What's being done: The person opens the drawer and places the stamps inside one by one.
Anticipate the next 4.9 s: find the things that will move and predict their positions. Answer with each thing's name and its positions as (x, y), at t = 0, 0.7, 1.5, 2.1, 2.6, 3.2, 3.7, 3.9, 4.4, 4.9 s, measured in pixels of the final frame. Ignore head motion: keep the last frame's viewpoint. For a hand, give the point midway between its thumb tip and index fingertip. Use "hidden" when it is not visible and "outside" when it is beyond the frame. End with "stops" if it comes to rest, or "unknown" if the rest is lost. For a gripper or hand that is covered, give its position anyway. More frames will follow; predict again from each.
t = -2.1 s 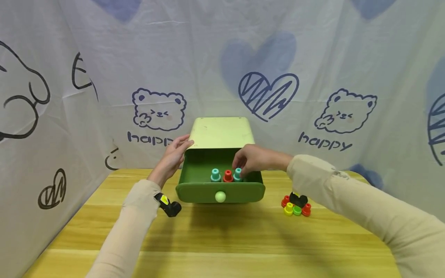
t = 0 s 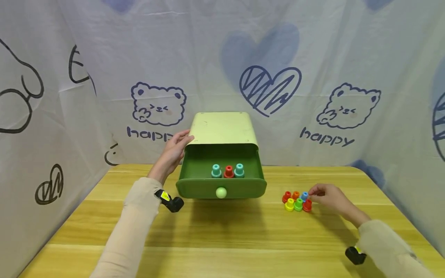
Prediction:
red stamp: (307, 206) (308, 206) (311, 204) (311, 192) (299, 193) (297, 194) (287, 170) (284, 161) (267, 150) (251, 152)
right hand: (302, 194) (302, 201) (304, 201) (304, 188) (292, 189) (290, 192) (282, 170) (279, 161) (263, 149) (248, 151)

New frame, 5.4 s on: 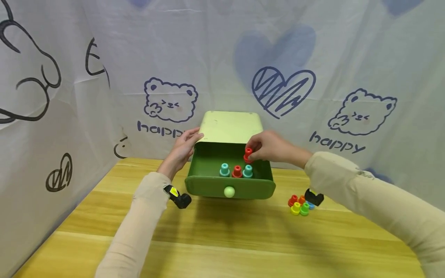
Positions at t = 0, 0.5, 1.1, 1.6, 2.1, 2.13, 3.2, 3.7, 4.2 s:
red stamp: (248, 155) (243, 157) stops
green drawer with round knob: (230, 177) (230, 177) (230, 177) (230, 177) (230, 177) (230, 177) (230, 177) (232, 168) (232, 160)
right hand: (246, 155) (240, 157) (239, 161) (240, 160) (245, 151) (247, 152) (228, 194) (229, 183) (229, 171)

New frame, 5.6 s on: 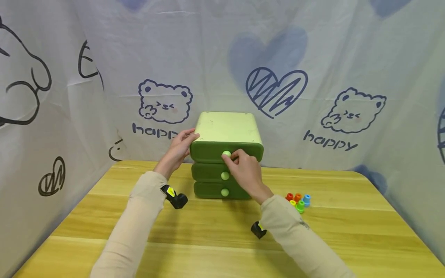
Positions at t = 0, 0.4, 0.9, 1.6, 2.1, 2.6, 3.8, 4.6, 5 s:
green drawer with round knob: (224, 172) (224, 172) (224, 173) (225, 174) (226, 179) (227, 185) (227, 194) (226, 197) (225, 197)
right hand: (225, 158) (228, 175) (223, 178) (222, 180) (222, 188) (223, 197) (223, 212) (222, 222) (222, 224)

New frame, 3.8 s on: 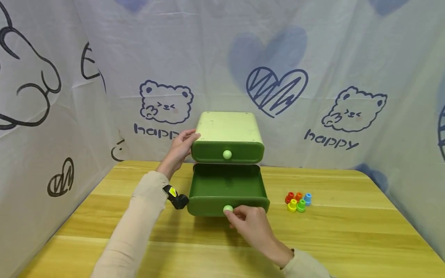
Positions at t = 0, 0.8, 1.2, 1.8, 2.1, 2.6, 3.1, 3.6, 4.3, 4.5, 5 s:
green stamp: (301, 206) (301, 206) (301, 206) (301, 206) (301, 206) (301, 206) (302, 205) (303, 206) (299, 196) (294, 193) (285, 190)
right hand: (224, 211) (223, 221) (223, 223) (263, 207) (291, 194) (300, 193) (296, 197) (296, 201) (291, 190) (287, 188) (279, 186)

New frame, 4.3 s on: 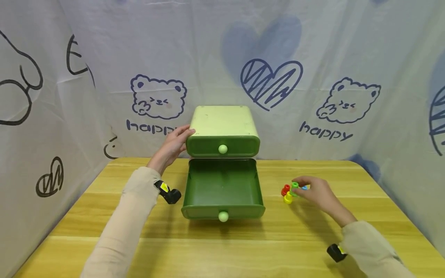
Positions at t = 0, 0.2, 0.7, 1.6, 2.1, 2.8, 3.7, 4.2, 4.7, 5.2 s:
green stamp: (295, 189) (290, 187) (282, 184) (267, 175) (255, 173) (233, 183) (225, 185) stops
right hand: (287, 183) (283, 182) (275, 180) (262, 173) (250, 172) (230, 181) (223, 182) (226, 176) (238, 162) (257, 164)

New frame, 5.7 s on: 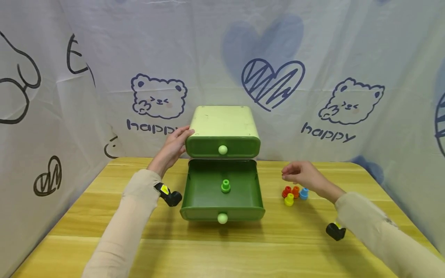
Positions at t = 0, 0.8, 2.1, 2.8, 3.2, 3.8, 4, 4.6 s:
yellow stamp: (289, 200) (289, 200) (287, 201) (281, 191) (275, 184) (267, 175) (264, 175) (252, 176)
right hand: (277, 174) (287, 192) (280, 197) (275, 188) (269, 181) (262, 173) (259, 173) (248, 175)

